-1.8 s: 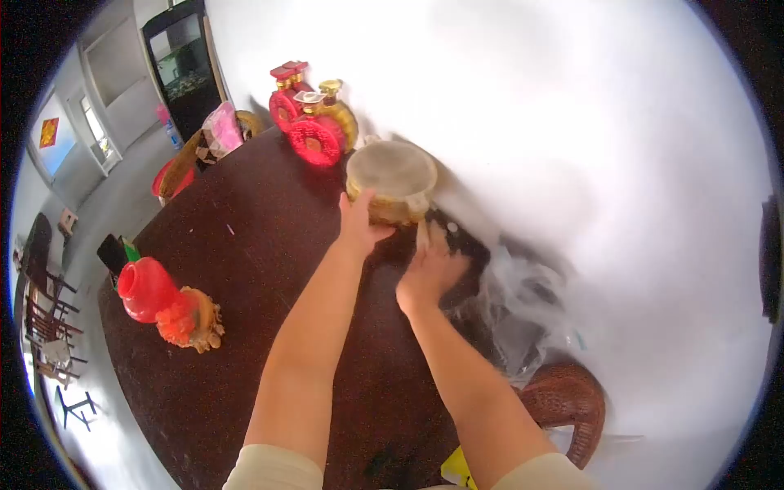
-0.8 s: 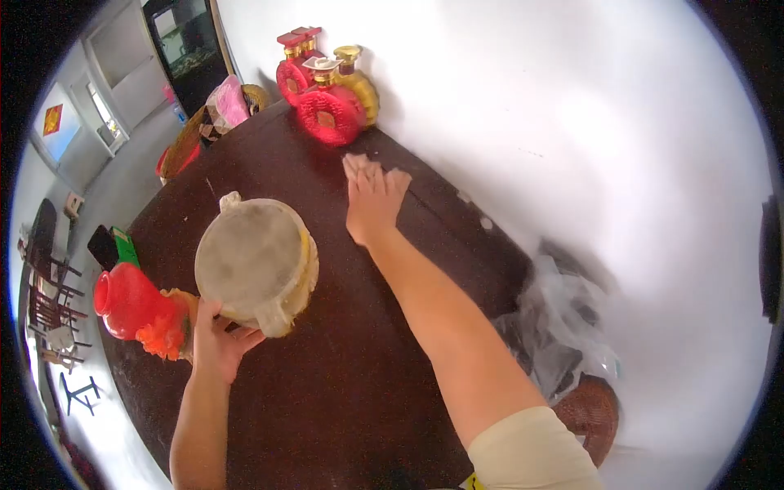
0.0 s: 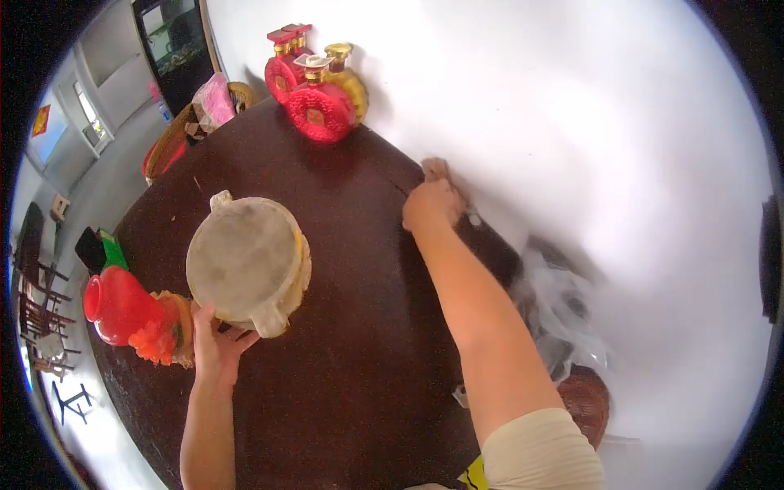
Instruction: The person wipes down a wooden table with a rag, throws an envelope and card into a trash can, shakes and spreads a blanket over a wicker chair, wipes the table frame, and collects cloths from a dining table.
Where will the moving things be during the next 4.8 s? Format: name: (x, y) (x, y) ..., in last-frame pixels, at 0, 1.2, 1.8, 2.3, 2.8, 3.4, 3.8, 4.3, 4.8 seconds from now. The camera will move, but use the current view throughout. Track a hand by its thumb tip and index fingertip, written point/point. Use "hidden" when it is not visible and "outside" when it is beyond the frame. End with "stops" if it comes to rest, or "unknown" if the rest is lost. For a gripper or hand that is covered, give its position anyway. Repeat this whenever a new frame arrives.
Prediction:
gold incense burner pot: (247, 262) (256, 252) (400, 175) (420, 178) stops
beige rag: (437, 175) (413, 210) (346, 341) (351, 323) (365, 350) stops
silver coin: (475, 219) (393, 261) (344, 325) (296, 386) (326, 423) (361, 459) (381, 477) (388, 483) hidden
small white strip: hidden (387, 255) (350, 384) (326, 475) (345, 473) (366, 469) (379, 467) (385, 472) hidden
left hand: (206, 301)/(213, 293) (210, 281)/(221, 266) (366, 181)/(361, 181) (304, 415)/(290, 409) (313, 467)/(315, 454) (351, 447)/(374, 446) (363, 447)/(382, 450) (377, 453)/(391, 453) (384, 406)/(359, 379)
right hand: (416, 205)/(433, 189) (410, 258)/(403, 240) (359, 377)/(336, 352) (367, 374)/(355, 348) (317, 404)/(318, 396) (373, 481)/(360, 473) (432, 437)/(436, 422) (477, 412)/(467, 394) (460, 397)/(459, 385)

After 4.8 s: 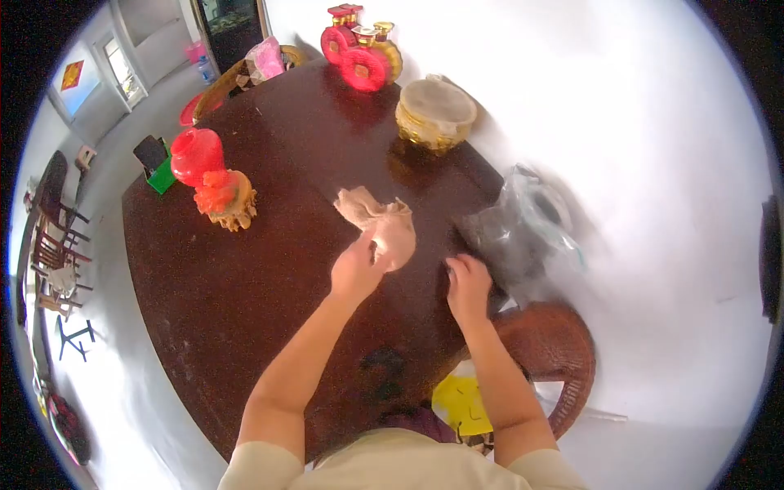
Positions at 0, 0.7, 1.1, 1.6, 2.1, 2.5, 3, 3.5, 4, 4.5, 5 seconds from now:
beige rag: (382, 225) (285, 370) (253, 423) (194, 403) stops
red vase ornament with gold base: (212, 179) (212, 179) (212, 179) (212, 179) (212, 179) (212, 179) (212, 179) (225, 169) (328, 104) (364, 77) (362, 83)
silver coin: hidden hidden hidden hidden (114, 369) (107, 301) hidden hidden hidden hidden hidden
small gray metal piece with holes: hidden hidden (275, 414) (192, 366) (139, 321) (130, 275) (127, 227) (161, 214) (194, 200) (194, 197) (202, 205)
left hand: (390, 252)/(373, 234) (290, 407)/(278, 399) (255, 456)/(243, 449) (177, 438)/(168, 411) (104, 349)/(111, 346) (108, 274)/(113, 282) (123, 215)/(120, 221) (158, 211)/(158, 213) (194, 193)/(195, 189) (197, 194)/(196, 188) (200, 204)/(201, 201)
right hand: (452, 275)/(451, 260) (352, 352)/(332, 335) (263, 425)/(256, 409) (173, 397)/(175, 384) (125, 315)/(128, 309) (104, 287)/(100, 264) (148, 228)/(174, 238) (211, 176)/(228, 179) (304, 115)/(336, 110) (337, 89)/(369, 89) (202, 237)/(221, 226)

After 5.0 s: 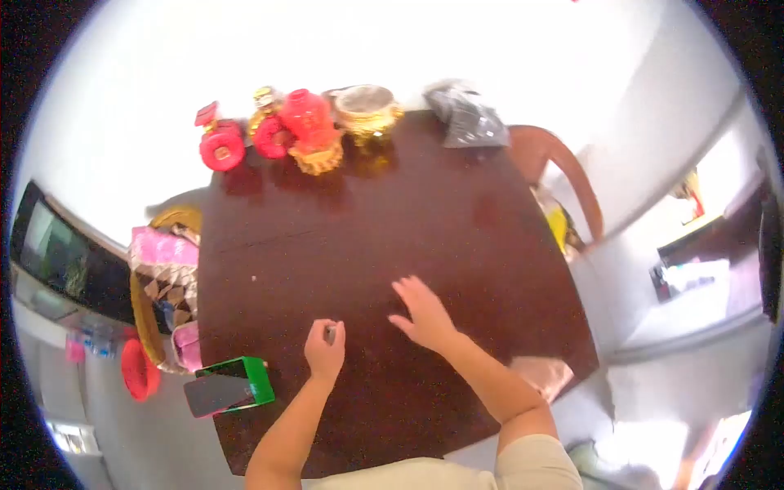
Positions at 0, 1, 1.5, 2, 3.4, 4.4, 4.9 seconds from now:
beige rag: (543, 376) (303, 370) (289, 380) (289, 380) (242, 211) (220, 181) (206, 222)
green box with phone on top: (232, 387) (232, 387) (226, 374) (291, 266) (329, 237) stops
small gray metal piece with holes: (331, 333) (267, 453) (202, 424) (224, 382) hidden hidden hidden
left hand: (340, 324)/(333, 325) (261, 436)/(269, 445) (197, 411)/(196, 389) (220, 369)/(227, 350) (217, 182)/(218, 192) (216, 165)/(217, 173) (202, 191)/(202, 200)
right hand: (395, 317)/(402, 282) (277, 409)/(262, 359) (226, 408)/(216, 367) (258, 311)/(286, 290) (235, 218)/(253, 204) (216, 191)/(222, 173) (199, 234)/(204, 217)

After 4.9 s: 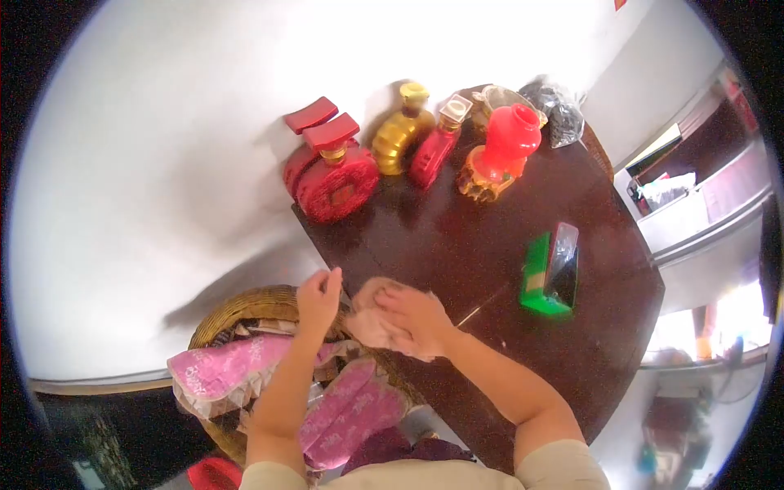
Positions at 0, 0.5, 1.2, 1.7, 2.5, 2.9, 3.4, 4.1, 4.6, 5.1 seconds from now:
beige rag: (382, 316) (379, 320) (473, 437) (504, 419) stops
silver coin: hidden hidden hidden hidden hidden hidden hidden (314, 433) (313, 480) outside
small gray metal piece with holes: hidden (332, 359) (337, 468) outside (292, 462) (297, 444) (316, 430) (326, 441) (326, 483) outside
clear plastic scrap: hidden hidden (311, 406) (311, 406) (311, 406) hidden hidden (328, 431) (326, 477) outside
left hand: (337, 271)/(332, 283) (312, 347)/(327, 350) (394, 489)/outside outside (283, 457)/(290, 456) (289, 441)/(294, 438) (311, 427)/(312, 423) (321, 443)/(318, 437) (324, 486)/(317, 479) outside
right hand: (396, 340)/(381, 312) (389, 338)/(380, 314) (489, 443)/(492, 428) outside (321, 422)/(325, 410) (311, 396)/(313, 392) (338, 433)/(335, 425) (338, 445)/(329, 432) (333, 484)/(324, 472) outside

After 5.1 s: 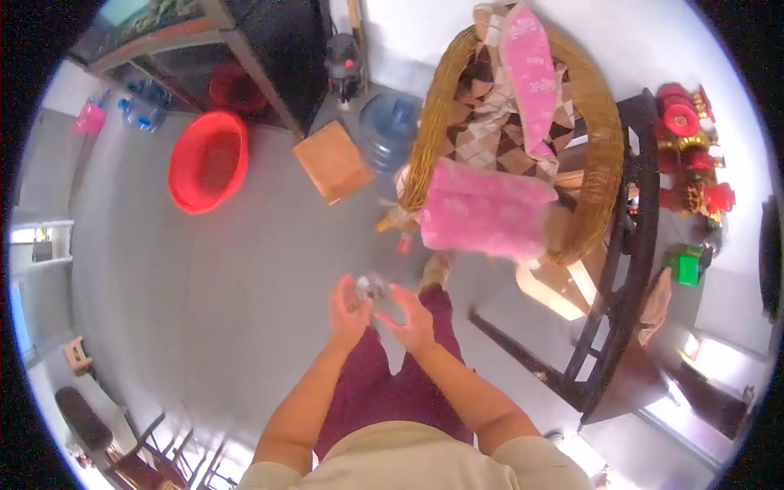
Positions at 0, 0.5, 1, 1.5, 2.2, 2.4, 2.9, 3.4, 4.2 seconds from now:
silver coin: (363, 282) hidden hidden hidden hidden hidden hidden (302, 237) (293, 232)
small gray metal piece with holes: (371, 292) (365, 290) (358, 265) (331, 256) (327, 253) (321, 251) (310, 244) (306, 241) (294, 237)
clear plastic scrap: (379, 287) (372, 295) (363, 265) (339, 255) (334, 251) (328, 249) (316, 241) (311, 238) (300, 236)
small red and white card: (404, 244) (404, 244) (404, 244) (391, 245) (364, 245) (339, 243) (321, 230) (318, 219) (315, 210)
left hand: (370, 301)/(352, 275) (365, 302)/(353, 277) (356, 271)/(348, 257) (333, 264)/(331, 250) (329, 259)/(327, 247) (323, 258)/(319, 247) (312, 250)/(306, 239) (304, 246)/(300, 237) (288, 237)/(289, 228)
right hand: (378, 316)/(392, 291) (381, 310)/(382, 288) (403, 277)/(406, 271) (388, 255)/(393, 256) (364, 249)/(365, 246) (340, 247)/(340, 245) (321, 234)/(321, 232) (318, 223)/(319, 221) (313, 215)/(316, 211)

